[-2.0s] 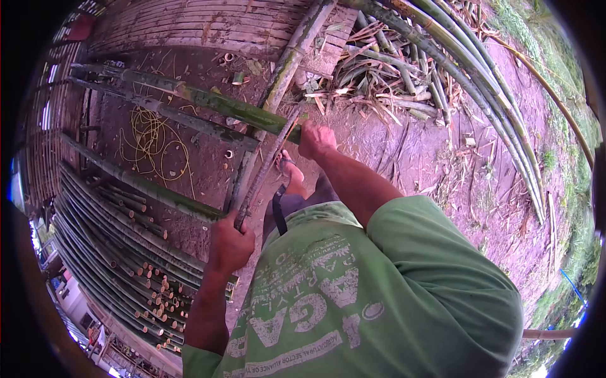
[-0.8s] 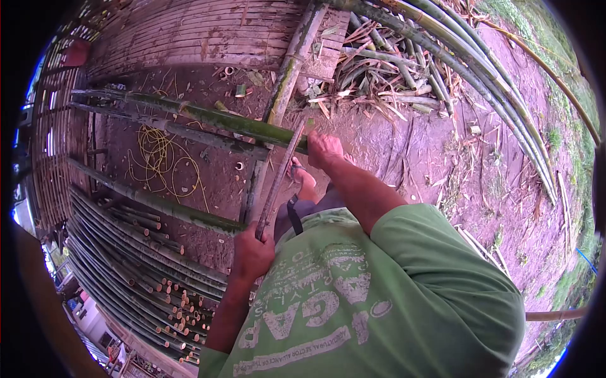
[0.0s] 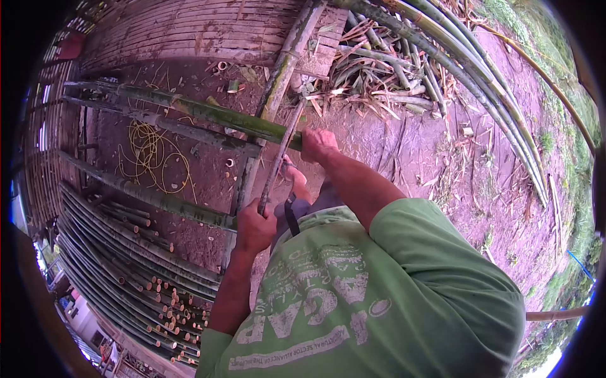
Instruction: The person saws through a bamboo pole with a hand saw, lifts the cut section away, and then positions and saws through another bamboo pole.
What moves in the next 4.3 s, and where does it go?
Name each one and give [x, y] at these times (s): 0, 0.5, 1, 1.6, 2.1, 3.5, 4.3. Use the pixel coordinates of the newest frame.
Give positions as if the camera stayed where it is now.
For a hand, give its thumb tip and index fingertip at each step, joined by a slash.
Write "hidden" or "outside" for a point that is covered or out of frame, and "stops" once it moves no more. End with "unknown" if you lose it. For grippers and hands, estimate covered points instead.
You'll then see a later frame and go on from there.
hand bow saw: [282, 154] [297, 123] [292, 136] [297, 121] [278, 173] [290, 149] hidden
glossy green bamboo pole: [189, 108] [197, 102] [185, 107] [198, 96] [186, 103] [184, 89] [184, 89]
short bamboo stub: hidden hidden hidden hidden hidden [307, 125] [482, 125]
left hand: [268, 209]/[265, 209] [285, 163]/[283, 163] [277, 185]/[274, 187] [292, 158]/[286, 161] [263, 231]/[260, 230] [279, 201]/[275, 196] [270, 235]/[268, 234]
right hand: [311, 152]/[310, 141] [311, 152]/[311, 141] [311, 155]/[310, 143] [309, 153]/[309, 142] [311, 153]/[311, 143] [307, 144]/[314, 134] [493, 108]/[489, 116]

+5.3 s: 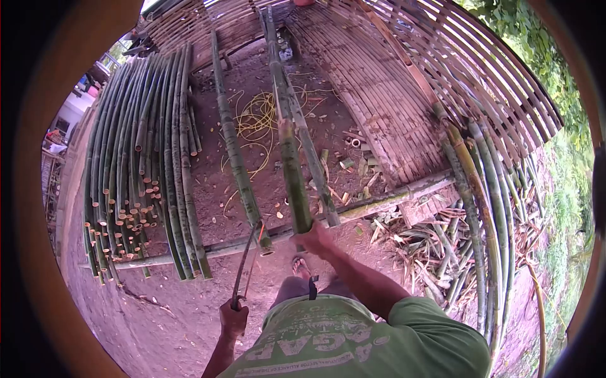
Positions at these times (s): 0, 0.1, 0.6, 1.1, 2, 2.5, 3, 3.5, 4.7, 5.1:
hand bow saw: [245, 265] [237, 257] [219, 240] [198, 257] [197, 251] [224, 238] [250, 241] [301, 216] [275, 209] [272, 200]
glossy green bamboo pole: [287, 132] [279, 134] [270, 129] [258, 126] [192, 154] stops
mottled yellow-green bamboo pole: [485, 203] [485, 203] [485, 203] [485, 203] [485, 203] [485, 203] [485, 203] [502, 222] [344, 114] [320, 58]
left hand: [245, 307]/[240, 310] [236, 300]/[231, 303] [216, 283]/[211, 288] [206, 298]/[201, 301] [200, 297]/[194, 300] [225, 256]/[221, 257] [246, 259]/[242, 261] [285, 247]/[280, 248] [281, 243]/[277, 245] [280, 239]/[274, 243]
right hand: [292, 240]/[304, 230] [285, 246]/[303, 233] [314, 248]/[329, 233] [321, 240]/[331, 225] [244, 275]/[245, 256] [371, 278]/[385, 277] [449, 273]/[463, 267] [492, 248]/[496, 243] [378, 177]/[386, 164] [320, 60]/[330, 41]

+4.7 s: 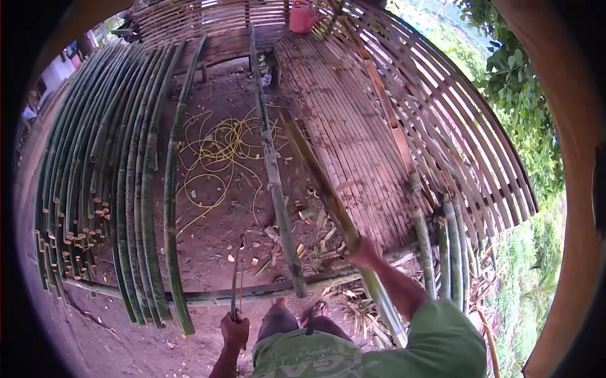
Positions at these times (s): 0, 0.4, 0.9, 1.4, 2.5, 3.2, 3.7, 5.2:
hand bow saw: [237, 282] [236, 277] [269, 299] [301, 310] [267, 290] [293, 280] [313, 292] [324, 295]
mottled yellow-green bamboo pole: [327, 194] [314, 120] [382, 204] [404, 237] [361, 230] [338, 212] [332, 232] [327, 240]
left hand: [244, 319]/[240, 319] [245, 320]/[238, 323] [271, 325]/[265, 325] [298, 331]/[294, 331] [262, 324]/[256, 322] [280, 330]/[272, 329] [290, 334]/[270, 328] [277, 316]/[272, 315]
right hand: [348, 257]/[357, 243] [316, 129]/[334, 105] [401, 348]/[419, 332] [398, 361]/[406, 352] [361, 337]/[372, 325] [342, 321]/[354, 308] [329, 322]/[339, 313] [325, 322]/[335, 313]

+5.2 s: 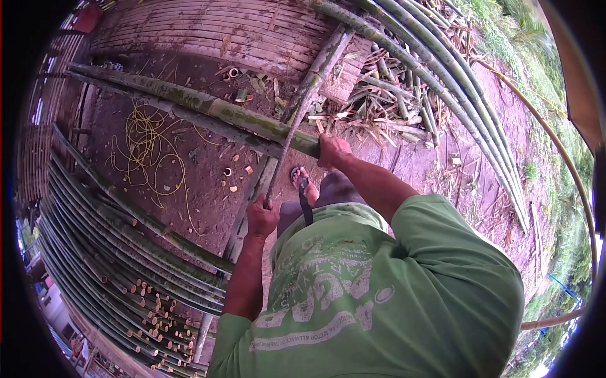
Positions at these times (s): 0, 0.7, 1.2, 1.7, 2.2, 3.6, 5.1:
hand bow saw: [289, 142] [327, 175] [338, 195] [345, 185] [346, 184] [356, 185] [354, 164]
mottled yellow-green bamboo pole: [204, 104] [228, 112] [255, 114] [261, 110] [260, 108] [258, 111] [250, 116]
thin pale bamboo tip section: hidden hidden [433, 217] [433, 215] [430, 203] [424, 196] [382, 178]
left hand: [272, 202]/[267, 206] [308, 222]/[305, 225] [326, 250]/[323, 253] [335, 236]/[332, 240] [343, 239]/[338, 241] [362, 239]/[354, 236] [351, 204]/[344, 198]
right hand: [323, 163]/[325, 147] [354, 185]/[356, 167] [348, 176]/[349, 167] [349, 174]/[349, 166] [350, 172]/[349, 165] [350, 175]/[349, 169] [347, 170]/[347, 160]

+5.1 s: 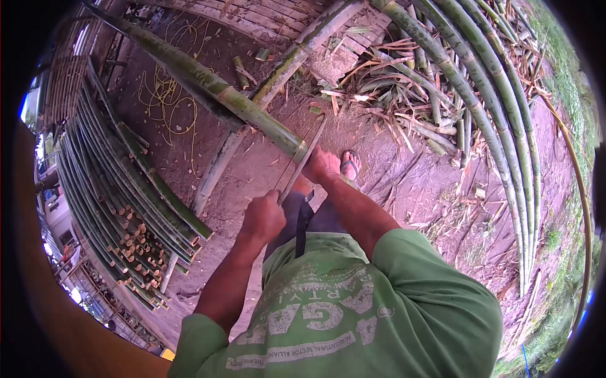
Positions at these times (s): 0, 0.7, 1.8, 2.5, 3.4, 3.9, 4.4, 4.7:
hand bow saw: [302, 160] [301, 171] [297, 180] [305, 160] [301, 179] [309, 152] [304, 163] [299, 179]
mottled yellow-green bamboo pole: [213, 85] [211, 87] [211, 93] [214, 92] [213, 106] [216, 108] [214, 108] [208, 109]
thin pale bamboo tip section: [350, 184] hidden [331, 186] [333, 185] [376, 207] [352, 184] hidden hidden
left hand: [277, 204]/[275, 195] [275, 219]/[273, 210] [272, 233]/[268, 226] [273, 200]/[271, 195] [276, 234]/[273, 223] [293, 196]/[290, 190] [283, 209]/[282, 200] [276, 227]/[277, 215]

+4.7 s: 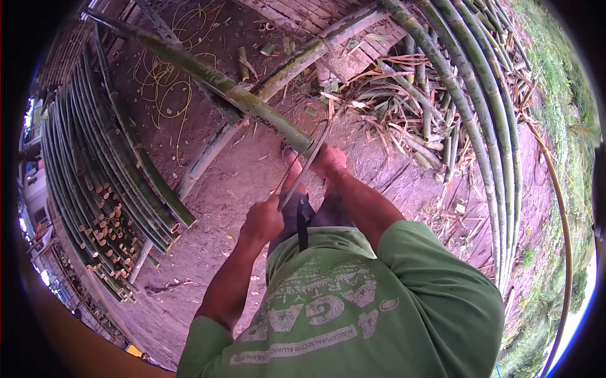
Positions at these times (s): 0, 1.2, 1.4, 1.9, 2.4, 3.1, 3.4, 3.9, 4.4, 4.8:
hand bow saw: [305, 165] [315, 168] [333, 140] [326, 156] [321, 160] [258, 217] [247, 216] [229, 240] [224, 237] [231, 246]
mottled yellow-green bamboo pole: [220, 83] [238, 74] [243, 72] [241, 67] [245, 70] [208, 57] [176, 50] [145, 90] [143, 86] [137, 91]
thin pale bamboo tip section: hidden hidden hidden [398, 206] [379, 168] [344, 108] [294, 133] stops
left hand: [276, 213]/[276, 201] [288, 216]/[285, 208] [305, 180]/[306, 166] [296, 202]/[294, 196] [291, 207]/[290, 198] [247, 251]/[243, 249] [243, 252]/[240, 251] [228, 280]/[228, 279] [231, 274]/[229, 274] [244, 275]/[245, 274]
right hand: [306, 161]/[322, 148] [322, 152]/[337, 141] [326, 148]/[339, 137] [332, 140]/[343, 132] [332, 149]/[339, 136] [311, 83]/[326, 63] [279, 138]/[293, 113] [225, 186]/[235, 164] [241, 176]/[251, 151] [249, 167]/[254, 139]

